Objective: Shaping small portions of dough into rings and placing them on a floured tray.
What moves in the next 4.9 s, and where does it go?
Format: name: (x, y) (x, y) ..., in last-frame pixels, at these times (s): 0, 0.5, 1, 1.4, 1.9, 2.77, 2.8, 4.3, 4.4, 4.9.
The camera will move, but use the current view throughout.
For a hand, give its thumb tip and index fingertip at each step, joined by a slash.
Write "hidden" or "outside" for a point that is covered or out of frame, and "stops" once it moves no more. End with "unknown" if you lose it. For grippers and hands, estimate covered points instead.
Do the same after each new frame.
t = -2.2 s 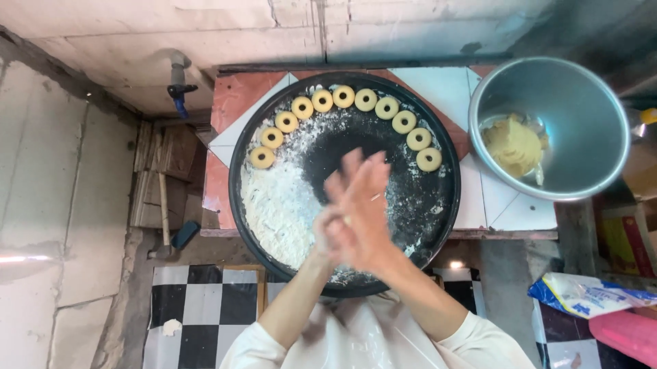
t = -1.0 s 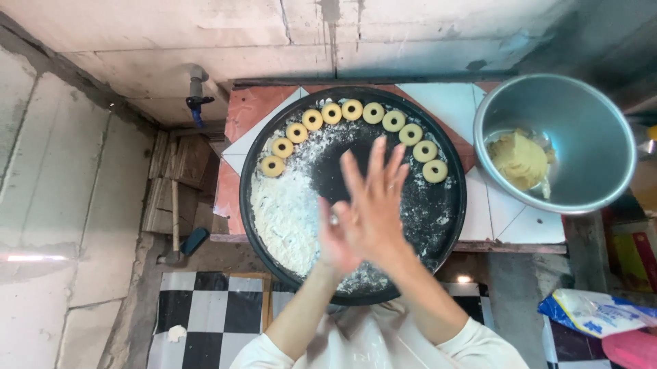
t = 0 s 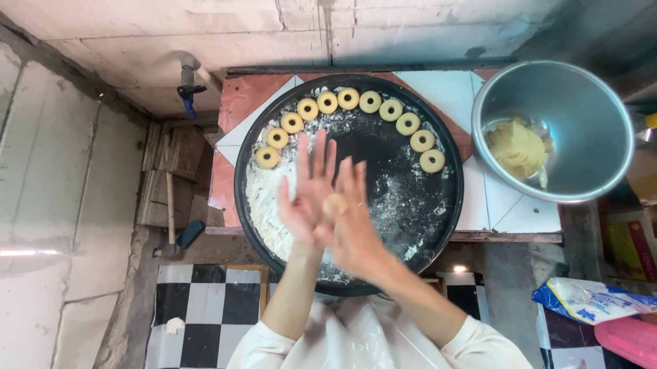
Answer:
left hand: (283, 180)/(304, 136) (291, 174)/(327, 141) (296, 219)/(327, 169) (286, 198)/(336, 167) (275, 188)/(327, 151) (259, 179)/(301, 134) (258, 180)/(302, 134) (297, 184)/(347, 156) (279, 180)/(331, 140) (293, 179)/(334, 144)
right hand: (319, 219)/(327, 172) (344, 223)/(350, 162) (318, 211)/(320, 161) (306, 226)/(309, 166) (321, 204)/(341, 147) (301, 232)/(306, 174) (298, 237)/(302, 178) (327, 196)/(338, 147) (306, 218)/(314, 166) (321, 227)/(318, 162)

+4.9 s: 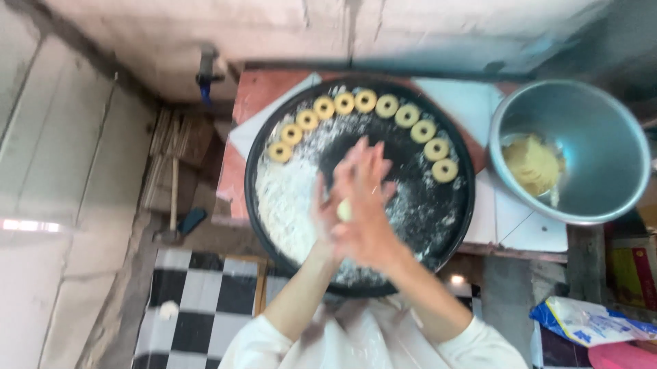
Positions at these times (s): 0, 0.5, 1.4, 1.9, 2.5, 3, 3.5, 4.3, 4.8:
small yellow dough piece: (346, 210) (359, 205) (341, 213) (345, 208) (368, 218) (349, 209) (355, 201) (367, 198) (361, 197)
left hand: (312, 175)/(355, 144) (328, 172)/(368, 149) (309, 176)/(345, 144) (310, 164)/(350, 141) (339, 175)/(380, 161) (318, 165)/(362, 143) (328, 170)/(364, 139) (398, 204)/(386, 189) (389, 198)/(379, 183)
right hand: (338, 226)/(342, 161) (388, 170)/(388, 124) (338, 161)/(348, 121) (336, 216)/(343, 189) (366, 168)/(378, 135) (361, 175)/(359, 147) (351, 204)/(365, 183) (361, 201)/(374, 176) (354, 199)/(370, 175)

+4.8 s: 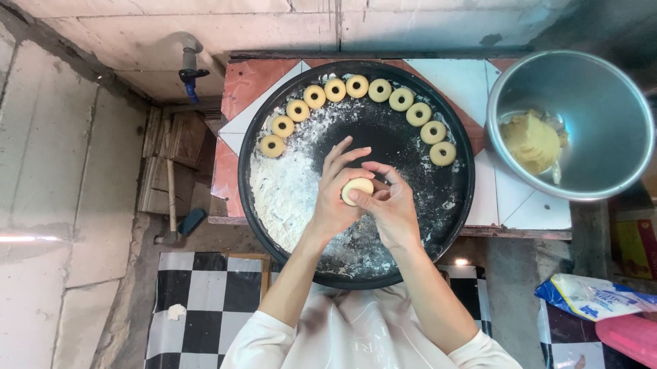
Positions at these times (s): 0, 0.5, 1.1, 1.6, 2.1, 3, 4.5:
small yellow dough piece: (357, 192) (355, 191) (355, 186) (363, 193) (353, 190) (330, 161) (350, 191)
left hand: (386, 191)/(374, 176) (383, 197)/(372, 175) (387, 178)/(367, 169) (392, 196)/(379, 168) (380, 187)/(367, 171) (331, 157)/(338, 150) (376, 190)/(362, 174)
right hand: (350, 195)/(365, 167) (347, 196)/(367, 156) (345, 187)/(364, 156) (355, 192)/(368, 158) (353, 189)/(366, 157) (358, 180)/(361, 156) (347, 185)/(357, 160)

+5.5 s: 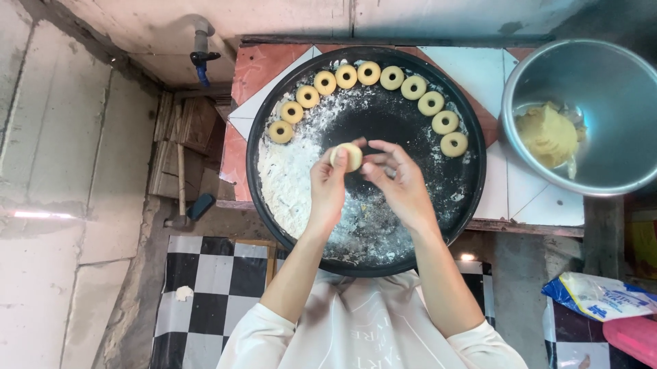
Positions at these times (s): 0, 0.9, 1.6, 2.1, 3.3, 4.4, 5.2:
small yellow dough piece: (346, 157) (357, 180) (355, 181) (353, 188) (337, 163) (350, 188) (345, 189)
left hand: (344, 147)/(359, 144) (382, 191)/(375, 166) (381, 185)/(369, 166) (381, 196)/(375, 169) (344, 169)/(341, 146) (375, 194)/(364, 173) (371, 189)/(359, 169)
right hand: (367, 167)/(372, 139) (356, 178)/(365, 143) (354, 174)/(360, 147) (342, 191)/(351, 149) (362, 164)/(364, 135) (342, 188)/(354, 150) (338, 182)/(351, 147)

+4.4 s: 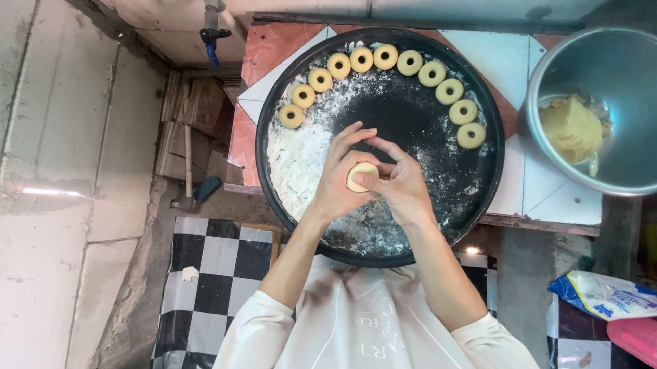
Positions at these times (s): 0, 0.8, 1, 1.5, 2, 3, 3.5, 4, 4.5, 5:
small yellow dough piece: (362, 177) (358, 178) (357, 180) (357, 188) (354, 194) (259, 188) (259, 188) (252, 191) (280, 181) (343, 177)
left hand: (389, 185)/(379, 163) (385, 180)/(374, 158) (386, 188)/(376, 162) (387, 199)/(374, 170) (383, 193)/(368, 174) (235, 182)/(244, 161) (221, 186)/(241, 156) (236, 184)/(234, 158) (237, 172)/(269, 142) (313, 155)/(349, 137)
right hand: (354, 177)/(368, 138) (351, 171)/(365, 135) (352, 181)/(362, 135) (348, 202)/(352, 142) (348, 195)/(353, 151) (312, 199)/(309, 193) (305, 197)/(310, 195) (297, 204)/(299, 199) (318, 182)/(320, 179) (346, 174)/(346, 173)

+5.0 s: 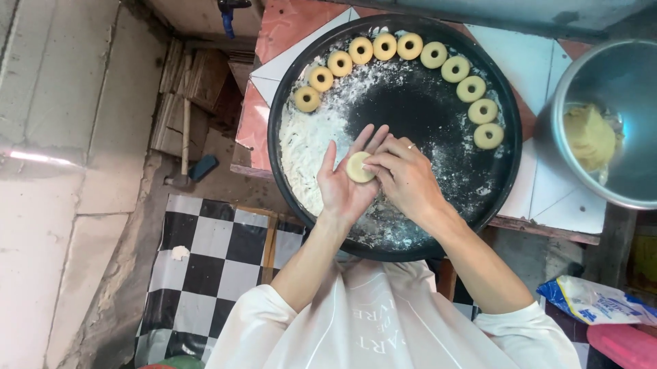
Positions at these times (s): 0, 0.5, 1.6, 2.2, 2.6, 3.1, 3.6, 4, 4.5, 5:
small yellow dough piece: (360, 167) (357, 168) (355, 174) (354, 177) (351, 178) (351, 180) (351, 182) (350, 182) (353, 173) (355, 170)
left hand: (332, 142)/(371, 126) (331, 143)/(367, 127) (338, 148)/(375, 133) (347, 157)/(371, 129) (348, 156)/(366, 124) (331, 151)/(370, 128) (320, 149)/(370, 128) (319, 150)/(372, 129) (339, 149)/(377, 127) (351, 145)/(386, 130)
right hand: (365, 165)/(366, 163) (359, 169)/(360, 166) (378, 176)/(352, 171) (382, 184)/(358, 178) (381, 194)/(356, 183) (374, 195)/(354, 184) (377, 203)/(356, 189) (368, 199)/(355, 189) (376, 191)/(353, 176) (370, 190)/(352, 173)

